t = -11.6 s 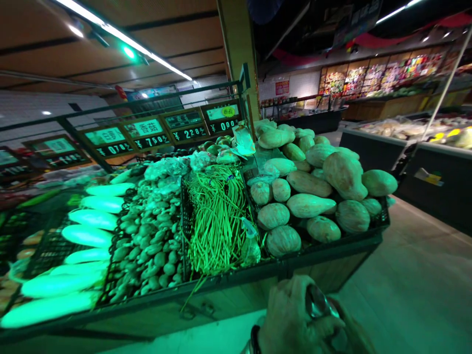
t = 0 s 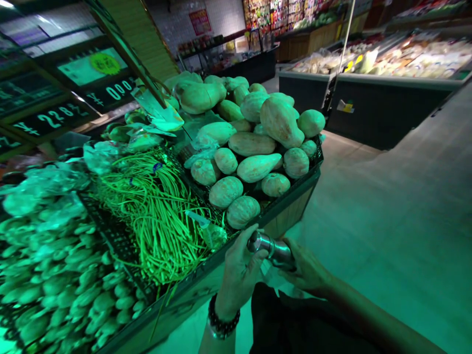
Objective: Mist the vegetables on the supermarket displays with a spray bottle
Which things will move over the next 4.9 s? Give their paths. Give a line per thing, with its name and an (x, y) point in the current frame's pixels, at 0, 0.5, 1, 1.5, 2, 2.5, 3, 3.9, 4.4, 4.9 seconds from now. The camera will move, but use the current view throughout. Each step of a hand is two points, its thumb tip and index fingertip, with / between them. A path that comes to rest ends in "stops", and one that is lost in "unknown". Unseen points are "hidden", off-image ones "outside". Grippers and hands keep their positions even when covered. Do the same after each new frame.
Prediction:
stainless steel flask: (280, 254) (280, 256) (280, 256) (282, 262) (281, 264) (280, 267) (280, 269) (279, 271) stops
steel flask lid: (256, 241) (258, 243) (258, 241) (260, 247) (259, 248) (257, 250) (256, 252) (254, 257) (255, 258) (253, 262)
left hand: (264, 250)/(258, 227) (267, 253)/(264, 231) (267, 249)/(257, 230) (263, 259)/(264, 235) (266, 259)/(261, 235) (267, 257)/(254, 237) (265, 257)/(250, 238) (266, 258)/(250, 242) (262, 261)/(247, 240) (261, 264)/(246, 240)
right hand: (281, 270)/(279, 243) (279, 274)/(277, 248) (279, 276)/(277, 251) (279, 284)/(276, 257) (280, 285)/(276, 257) (282, 289)/(275, 261) (281, 291)/(274, 261) (280, 290)/(275, 264) (279, 292)/(275, 268) (281, 295)/(275, 271)

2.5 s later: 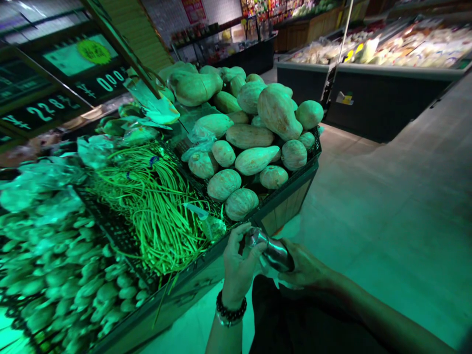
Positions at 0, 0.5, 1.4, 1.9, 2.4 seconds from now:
steel flask lid: (254, 238) (253, 240) (251, 245) (252, 245) (250, 249)
right hand: (279, 275)/(273, 249) (278, 277)/(272, 249) (277, 276)/(272, 253) (276, 277)/(273, 256) (278, 280)/(272, 259)

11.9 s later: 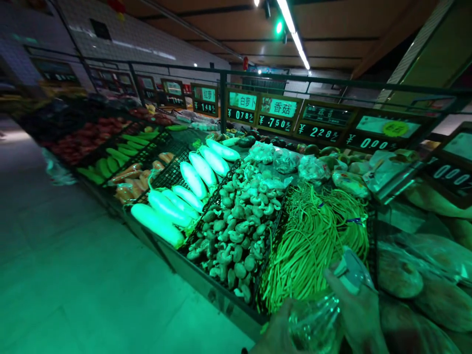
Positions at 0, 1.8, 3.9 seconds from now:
clear plastic spray bottle: (324, 310) (250, 240) (243, 223)
left hand: (327, 352)/(314, 308) (262, 287)/(239, 235) (239, 248)/(242, 218)
right hand: (326, 266)/(340, 254) (250, 205)/(255, 203) (251, 197)/(255, 199)

